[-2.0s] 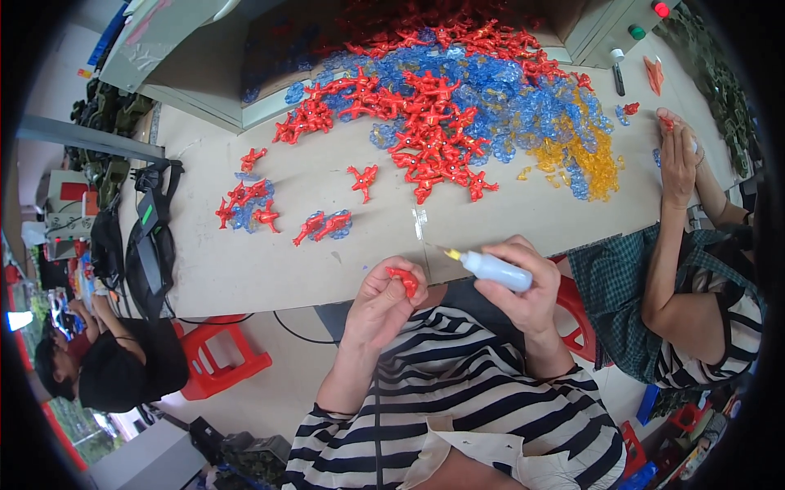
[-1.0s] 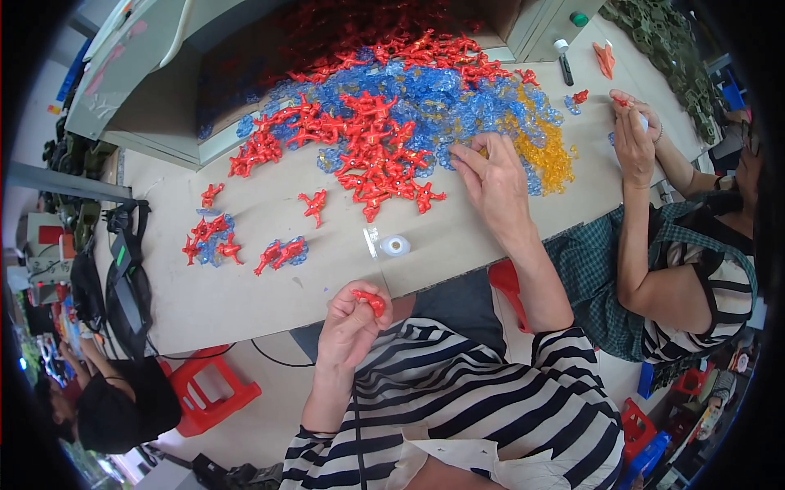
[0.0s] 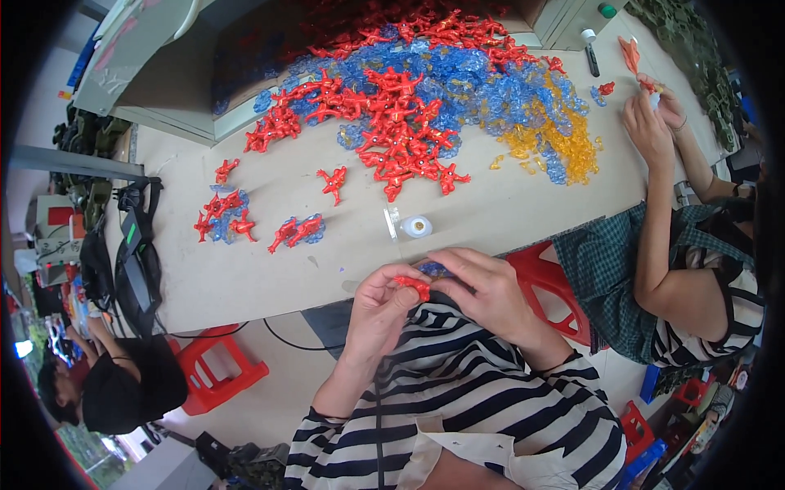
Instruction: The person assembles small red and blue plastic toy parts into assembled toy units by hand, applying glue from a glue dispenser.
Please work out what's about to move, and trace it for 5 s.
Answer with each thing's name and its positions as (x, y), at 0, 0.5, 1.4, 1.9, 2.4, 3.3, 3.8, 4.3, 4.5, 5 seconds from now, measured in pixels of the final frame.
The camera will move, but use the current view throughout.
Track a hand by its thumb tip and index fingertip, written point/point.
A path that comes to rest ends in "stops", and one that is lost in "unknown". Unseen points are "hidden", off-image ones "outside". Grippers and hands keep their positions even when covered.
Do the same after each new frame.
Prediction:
white glue bottle with yellow nozzle: (417, 227) (417, 227) (417, 227) (417, 227) (417, 227) (417, 227) (417, 227) (417, 227) (417, 227) (460, 236)
red plastic toy figure: (413, 287) (412, 288) (418, 294) (414, 295) (409, 303) (412, 309) (408, 306) (306, 222) (305, 221) (300, 219)
translucent blue toy base: (432, 268) (432, 270) (443, 290) (438, 297) (433, 310) (430, 327) (427, 319) (315, 220) (312, 219) (307, 216)
red plastic toy figure: (332, 183) (332, 183) (332, 183) (332, 183) (332, 183) (332, 183) (332, 183) (332, 183) (332, 183) (358, 203)
left hand: (411, 292)/(413, 271) (417, 298)/(401, 282) (421, 297)/(410, 291) (416, 297)/(406, 289) (418, 307)/(407, 298) (423, 319)/(417, 314) (415, 311)/(412, 309) (326, 243)/(329, 224) (320, 217)/(309, 198) (357, 216)/(348, 195)
right hand: (439, 282)/(435, 254) (443, 284)/(442, 261) (449, 287)/(445, 269) (439, 296)/(435, 279) (430, 315)/(431, 294) (433, 322)/(434, 309) (427, 320)/(427, 300) (440, 256)/(449, 221) (424, 250)/(432, 208) (446, 246)/(455, 215)

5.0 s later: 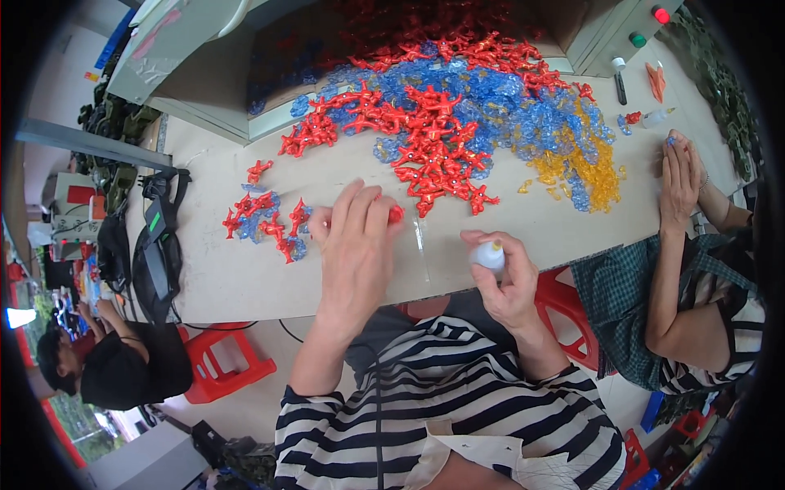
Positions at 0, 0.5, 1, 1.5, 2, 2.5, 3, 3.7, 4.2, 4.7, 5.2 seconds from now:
white glue bottle with yellow nozzle: (488, 255) (486, 301) (483, 304) (482, 309) (456, 243) (449, 241) stops
red plastic toy figure: (392, 214) (412, 285) (416, 285) (420, 286) (416, 292) (416, 289) (413, 293) (426, 300) (443, 303) stops
translucent blue toy base: hidden hidden hidden hidden hidden hidden (483, 150) (489, 242) (494, 253) (463, 291) (471, 309)
left hand: (388, 227)/(382, 206) (418, 295)/(413, 270) (421, 297)/(414, 272) (426, 297)/(418, 274) (423, 304)/(412, 277) (422, 301)/(415, 279) (420, 303)/(413, 283) (432, 312)/(426, 290) (444, 312)/(446, 293) (444, 310)/(444, 288) (445, 312)/(442, 300)
right hand: (473, 263)/(483, 234) (469, 312)/(478, 278) (469, 316)/(476, 284) (468, 319)/(474, 289) (460, 257)/(461, 230) (499, 161)/(504, 143) (502, 158)/(506, 150) (494, 247)/(491, 232) (496, 265)/(498, 239) (466, 312)/(457, 282) (471, 311)/(469, 293)

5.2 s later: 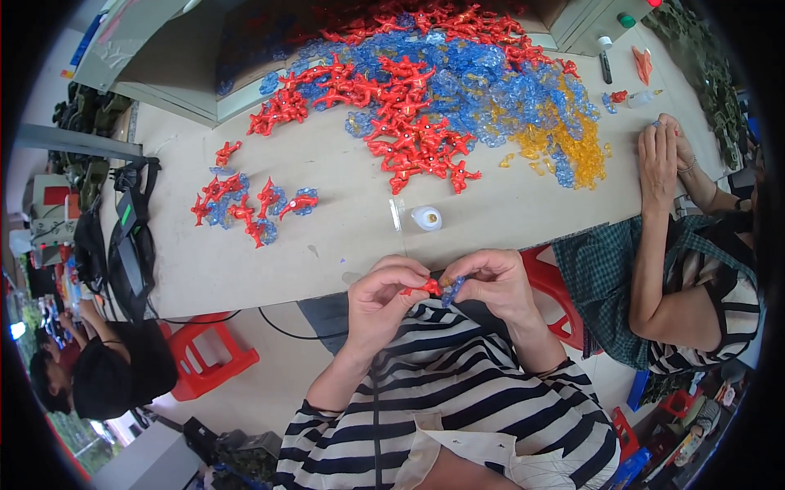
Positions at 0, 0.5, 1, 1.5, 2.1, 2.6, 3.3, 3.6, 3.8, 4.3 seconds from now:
white glue bottle with yellow nozzle: (427, 218) (427, 218) (427, 218) (427, 218) (427, 218) (428, 219) (467, 234) (480, 258) (480, 268) (471, 289)
red plastic toy figure: (424, 288) (426, 292) (418, 296) (424, 302) (411, 295) (374, 263) (324, 219) stops
translucent blue toy base: (453, 290) (443, 298) (436, 312) (440, 317) (429, 300) (388, 268) (331, 223) stops
red plastic toy figure: (400, 180) (400, 180) (400, 180) (400, 180) (400, 180) (400, 180) (406, 243) (387, 251) (388, 258) (385, 267)
left hand: (425, 294)/(421, 282) (424, 294)/(425, 287) (420, 300)/(415, 300) (419, 302)/(423, 306) (401, 294)/(411, 289) (385, 208)/(374, 179) (399, 242)/(403, 223) (379, 257)/(387, 245) (371, 264)/(378, 246) (366, 268)/(384, 252)
right hand: (452, 292)/(449, 273) (446, 302)/(446, 285) (438, 315)/(445, 296) (440, 320)/(445, 303) (435, 301)/(436, 281) (429, 233)/(438, 200) (450, 248)/(457, 213) (465, 271)/(473, 234) (462, 275)/(473, 241) (451, 302)/(460, 262)

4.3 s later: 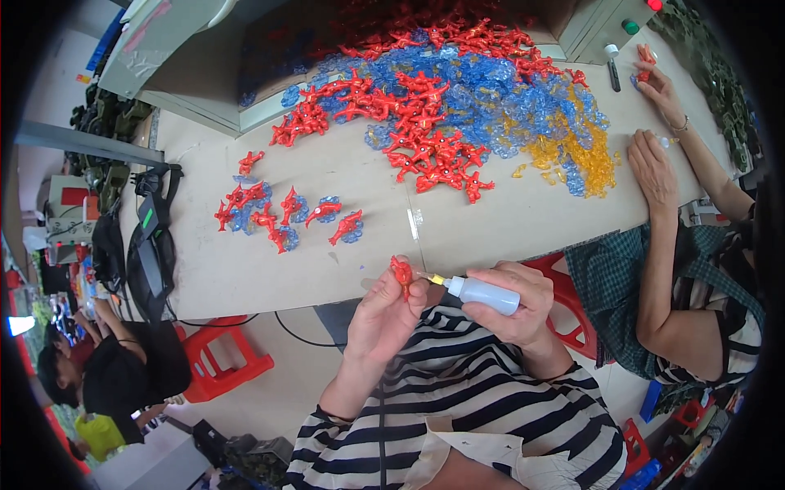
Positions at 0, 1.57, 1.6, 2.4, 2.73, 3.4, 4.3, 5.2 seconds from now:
white glue bottle with yellow nozzle: (483, 294) (441, 223) stops
red plastic toy figure: (402, 273) (407, 274) (405, 275) (430, 282) (437, 285) (442, 282) (448, 295) (448, 300)
translucent blue toy base: hidden hidden hidden (499, 221) (498, 238) (473, 278) (474, 298) (468, 304)
left hand: (384, 274)/(402, 259) (397, 280)/(407, 264) (395, 281)/(405, 265) (421, 287)/(433, 272) (429, 288)/(440, 275) (435, 285)/(444, 271) (449, 302)/(439, 288) (446, 303)/(441, 297)
right hand: (464, 307)/(474, 269) (450, 235)/(453, 205) (454, 235)/(457, 203) (506, 233)/(512, 211) (496, 256)/(496, 223) (473, 298)/(465, 266) (476, 301)/(475, 284) (468, 301)/(465, 287)

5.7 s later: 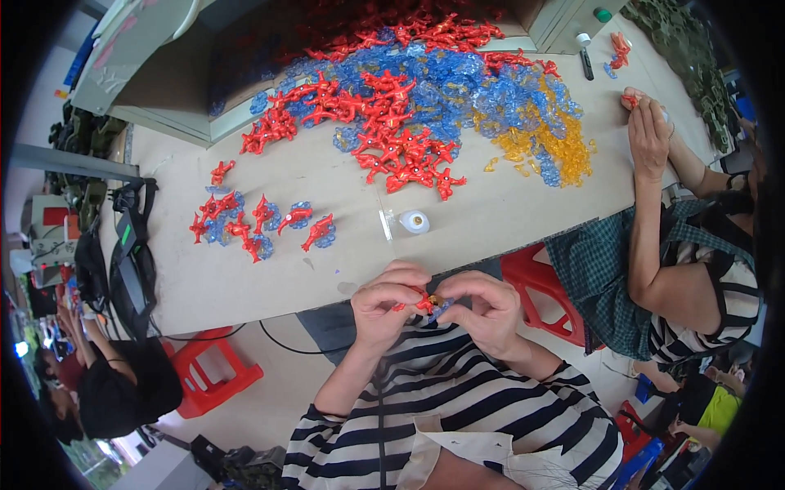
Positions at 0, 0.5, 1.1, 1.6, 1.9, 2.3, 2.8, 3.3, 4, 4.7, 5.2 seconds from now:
white glue bottle with yellow nozzle: (413, 222) (413, 222) (413, 222) (413, 222) (413, 222) (413, 222) (429, 227) (456, 248) (463, 294) (462, 298) (474, 286)
red plastic toy figure: (420, 304) (419, 309) (415, 312) (422, 315) (411, 304) (284, 259) (277, 260) stops
translucent blue toy base: (438, 311) (436, 324) (432, 331) (445, 320) (430, 310) (293, 253) (285, 256) stops
red plastic toy figure: hidden hidden hidden hidden hidden hidden hidden (393, 257) (381, 270) (389, 268) (387, 271)
left hand: (431, 307)/(420, 299) (428, 311)/(419, 306) (418, 318)/(421, 313) (427, 308)/(430, 305) (413, 304)/(417, 296) (297, 268)/(283, 251) (398, 193)/(393, 168) (386, 262)/(390, 241) (364, 271)/(381, 259) (374, 270)/(388, 258) (370, 268)/(389, 262)
right hand: (437, 315)/(441, 294) (435, 321)/(441, 309) (431, 334)/(437, 315) (438, 319)/(444, 304) (429, 313)/(430, 294) (445, 264)/(453, 235) (431, 240)/(440, 211) (441, 260)/(450, 231) (443, 306)/(453, 267) (443, 308)/(449, 272) (453, 297)/(461, 261)

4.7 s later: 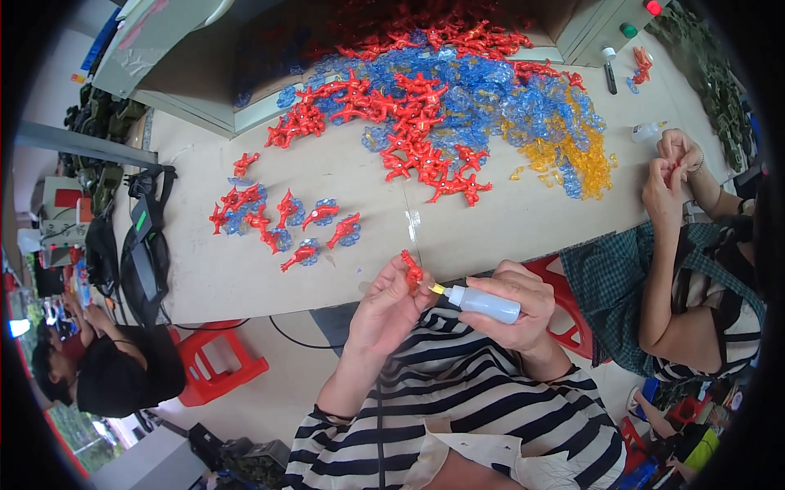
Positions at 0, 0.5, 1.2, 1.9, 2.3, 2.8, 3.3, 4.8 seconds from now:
white glue bottle with yellow nozzle: (485, 304) (496, 293) (449, 228) stops
red plastic toy figure: (412, 271) (410, 273) (411, 275) (413, 275) (415, 275) (417, 278) (433, 280) (445, 302)
translucent blue toy base: hidden hidden hidden hidden hidden (477, 133) (481, 248) (462, 307)
left hand: (397, 272)/(411, 260) (393, 269)/(412, 265) (398, 277)/(414, 264) (403, 279)/(415, 265) (405, 282)/(415, 266) (408, 283)/(418, 267) (424, 287)/(432, 268) (437, 298)/(442, 295)
right hand: (463, 313)/(472, 277) (473, 302)/(485, 268) (500, 194)/(496, 165) (490, 163)/(476, 140) (495, 154)/(486, 139) (496, 151)/(487, 134) (499, 258)/(492, 236) (461, 309)/(460, 292)

